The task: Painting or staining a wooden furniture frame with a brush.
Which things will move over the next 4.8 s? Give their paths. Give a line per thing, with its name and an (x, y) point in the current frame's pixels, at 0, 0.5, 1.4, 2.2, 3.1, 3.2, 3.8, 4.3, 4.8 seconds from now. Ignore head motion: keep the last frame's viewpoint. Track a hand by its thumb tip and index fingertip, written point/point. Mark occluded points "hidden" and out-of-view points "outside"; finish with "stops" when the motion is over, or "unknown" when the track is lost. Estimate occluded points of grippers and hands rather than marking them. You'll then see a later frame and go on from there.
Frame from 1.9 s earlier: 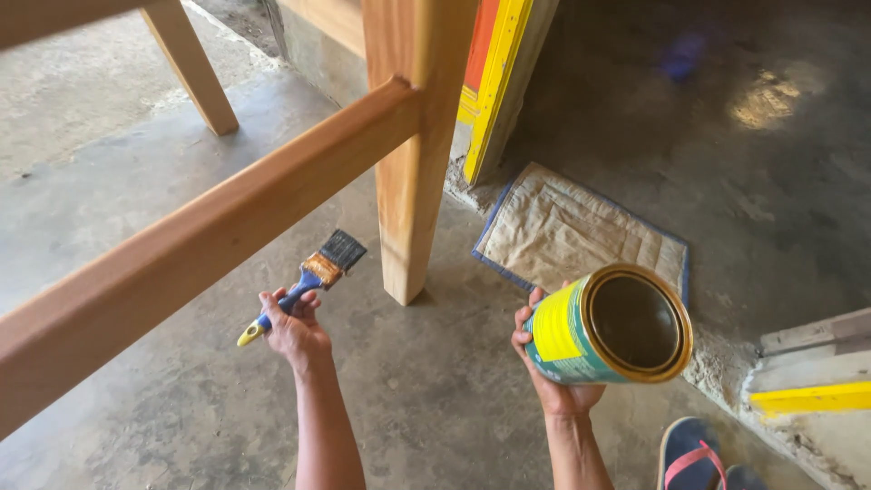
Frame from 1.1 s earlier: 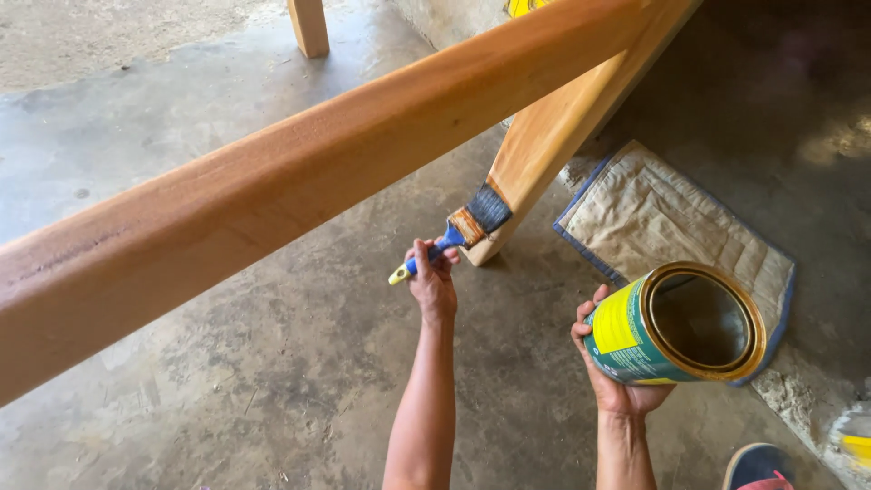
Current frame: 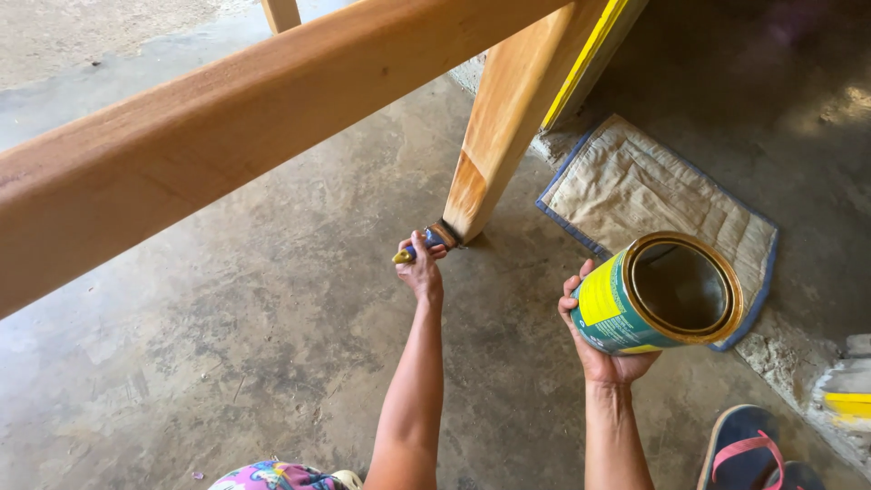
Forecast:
blue-handled paintbrush: (429, 241) (432, 243) (436, 199) (443, 205) (460, 173) (446, 223) (463, 123) (455, 203) (517, 166)
left hand: (411, 232)/(420, 237) (417, 237)/(423, 242) (390, 219)/(406, 215) (402, 218)/(415, 216) (420, 188)/(422, 174) (415, 227)/(415, 218) (406, 150)/(401, 122) (446, 210)/(446, 196) (499, 194)/(512, 178)

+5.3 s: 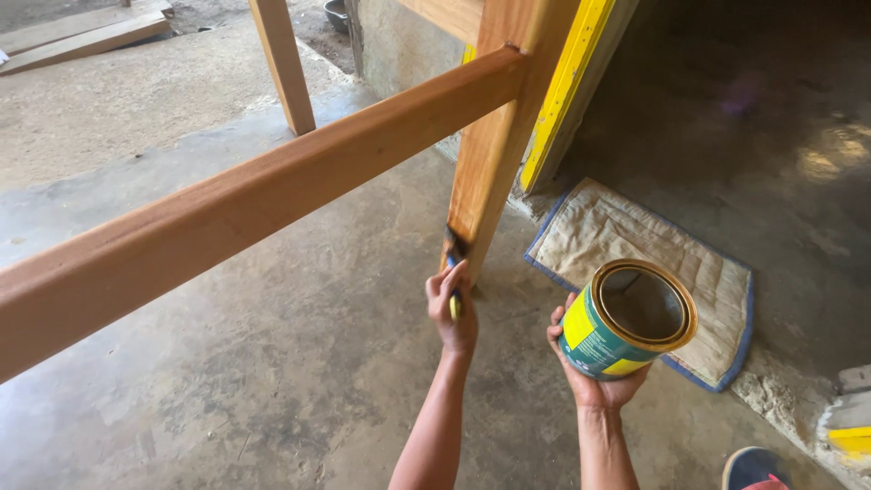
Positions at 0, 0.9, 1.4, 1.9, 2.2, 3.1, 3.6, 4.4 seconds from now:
blue-handled paintbrush: (453, 265) (466, 249) (573, 289) (644, 305) (627, 296) (615, 301) (603, 300) (579, 300)
open green and yellow varnish can: (627, 320) (624, 328) (613, 338) (604, 346) (589, 347) (569, 358) (564, 358) (581, 343)
left hand: (461, 277)/(462, 265) (472, 261)/(474, 246) (543, 249)/(550, 249) (683, 272)/(653, 286) (664, 290)/(633, 291) (636, 300)/(608, 295) (623, 300)/(597, 296) (605, 268)/(589, 289)
right hand: (656, 336)/(602, 291) (657, 345)/(601, 298) (649, 343)/(604, 303) (641, 341)/(609, 308) (631, 347)/(594, 307) (614, 357)/(574, 324) (613, 358)/(573, 325) (635, 358)/(594, 319)

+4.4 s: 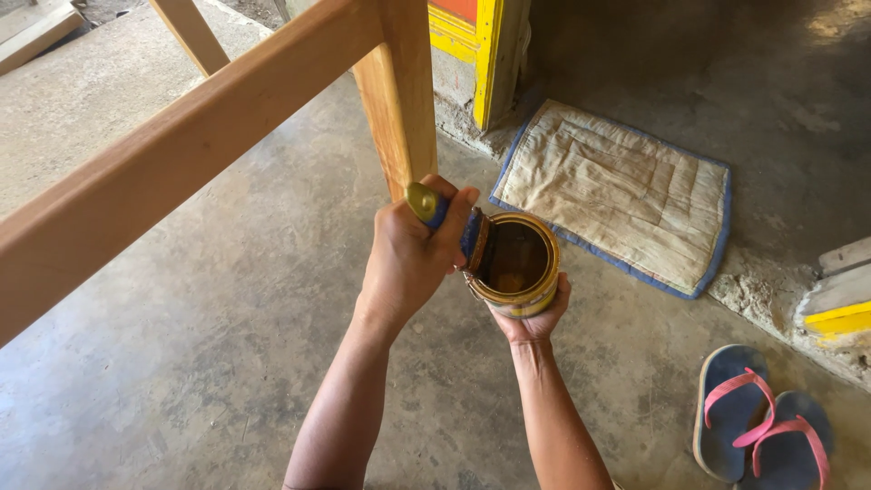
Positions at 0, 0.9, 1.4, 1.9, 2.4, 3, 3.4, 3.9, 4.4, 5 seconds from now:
blue-handled paintbrush: (452, 231) (401, 213) (357, 143) (320, 121) (351, 161) (325, 119) (332, 192) (370, 247) (334, 177) (348, 203)
open green and yellow varnish can: (514, 265) (533, 247) (539, 249) (538, 249) (544, 250) (554, 256) stops
left hand: (471, 193)/(464, 217) (358, 188)/(378, 200) (313, 172)/(329, 165) (278, 145)/(296, 138) (307, 195)/(325, 186) (299, 142)/(296, 133) (297, 205)/(310, 204) (340, 254)/(352, 255) (303, 209)/(320, 204) (317, 210)/(334, 206)
right hand: (565, 271)/(527, 239) (570, 255)/(530, 221) (573, 259)/(519, 223) (575, 257)/(521, 221) (582, 258)/(525, 221) stops

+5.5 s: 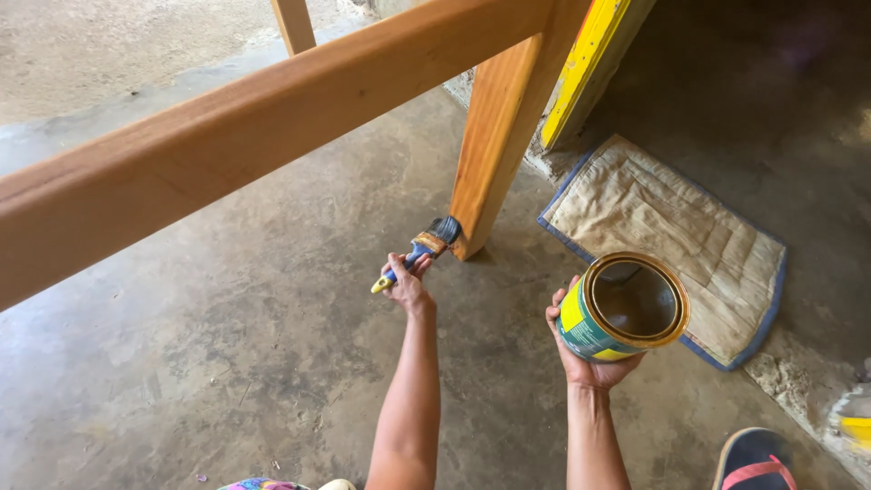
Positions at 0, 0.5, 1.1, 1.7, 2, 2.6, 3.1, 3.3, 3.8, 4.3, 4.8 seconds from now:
blue-handled paintbrush: (419, 253) (397, 222) (395, 234) (406, 264) (441, 217) (712, 250) (688, 301) (667, 298) (669, 305) (689, 305) (664, 315)
open green and yellow varnish can: (622, 308) (628, 306) (628, 308) (617, 311) (615, 308) (608, 313) (599, 320) (588, 324) (584, 335) (591, 320) (596, 310)
left hand: (390, 255)/(398, 257) (360, 235)/(374, 233) (364, 239)/(377, 240) (378, 259)/(392, 264) (406, 214)/(419, 219) (775, 204)/(723, 237) (748, 290)/(696, 296) (717, 306)/(674, 308) (714, 315)/(665, 306) (755, 318)/(715, 309) (713, 324)/(693, 310)
right hand: (657, 325)/(605, 273) (658, 324)/(607, 273) (657, 325)/(611, 277) (649, 329)/(606, 277) (659, 331)/(617, 276) (663, 331)/(627, 275) (654, 337)/(616, 286) (643, 336)/(606, 289) (643, 337)/(604, 288) (646, 335)/(610, 287) (650, 333)/(617, 286)

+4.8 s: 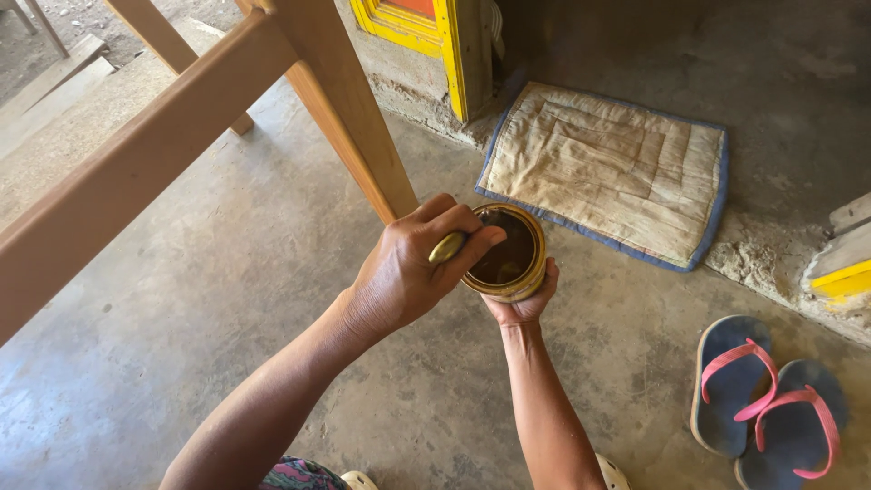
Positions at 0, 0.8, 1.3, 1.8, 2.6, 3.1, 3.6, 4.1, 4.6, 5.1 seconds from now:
blue-handled paintbrush: (453, 246) (468, 252) (434, 225) (458, 251) (394, 198) (373, 77) (437, 226) (405, 217) (425, 230) (415, 185)
open green and yellow varnish can: (505, 253) (507, 246) (502, 241) (509, 239) (540, 240) (546, 247) (571, 257) (588, 249) (574, 251) (573, 248)
left hand: (492, 240)/(479, 233) (493, 276)/(474, 265) (427, 213)/(429, 210) (469, 269)/(462, 257) (411, 204)/(403, 200) (391, 55)/(367, 46) (472, 243)/(467, 234) (419, 212)/(420, 201) (435, 230)/(436, 225) (443, 192)/(449, 171)
right hand: (554, 256)/(518, 225) (550, 250)/(519, 222) (549, 246)/(511, 214) (549, 244)/(518, 213) (582, 248)/(536, 210) (588, 256)/(545, 217) (610, 272)/(568, 230) (627, 263)/(581, 227) (616, 258)/(576, 224) (618, 256)/(579, 221)

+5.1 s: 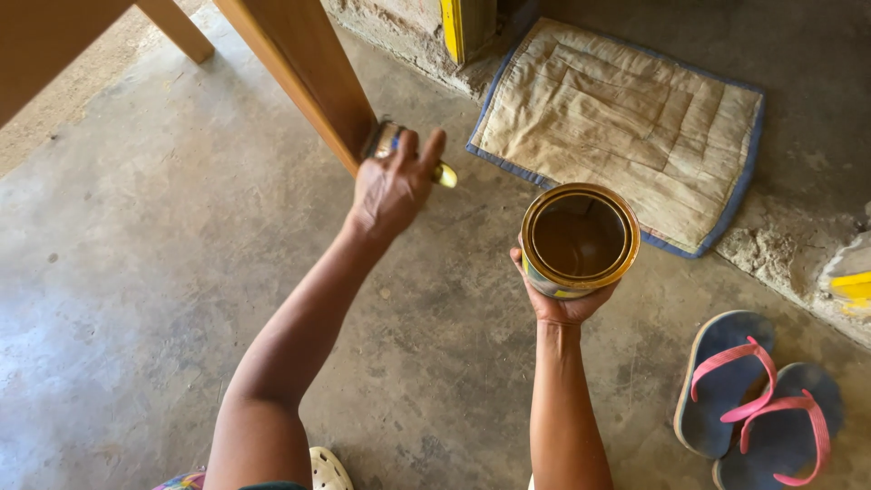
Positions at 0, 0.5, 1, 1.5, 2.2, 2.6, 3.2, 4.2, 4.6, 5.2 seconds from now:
blue-handled paintbrush: (401, 151) (406, 173) (422, 198) (412, 190) (419, 211) (423, 215) (412, 184) (460, 63) outside (450, 229)
open green and yellow varnish can: (578, 241) (589, 245) (584, 244) (586, 239) (586, 235) (590, 238) (578, 232) (576, 218) (569, 207) (577, 169)
left hand: (434, 162)/(442, 138) (426, 183)/(431, 166) (464, 214)/(457, 199) (428, 198)/(445, 190) (454, 230)/(455, 218) (447, 228)/(453, 215) (427, 187)/(446, 172) (511, 88)/(516, 44) outside (499, 271)/(520, 248)
right hand: (629, 257)/(589, 210) (632, 261)/(587, 209) (632, 262)/(588, 209) (632, 257)/(590, 205) (633, 252)/(587, 200) (637, 259)/(588, 206) (623, 247)/(576, 198) (615, 239)/(574, 183) (605, 231)/(569, 175) (596, 201)/(548, 153)

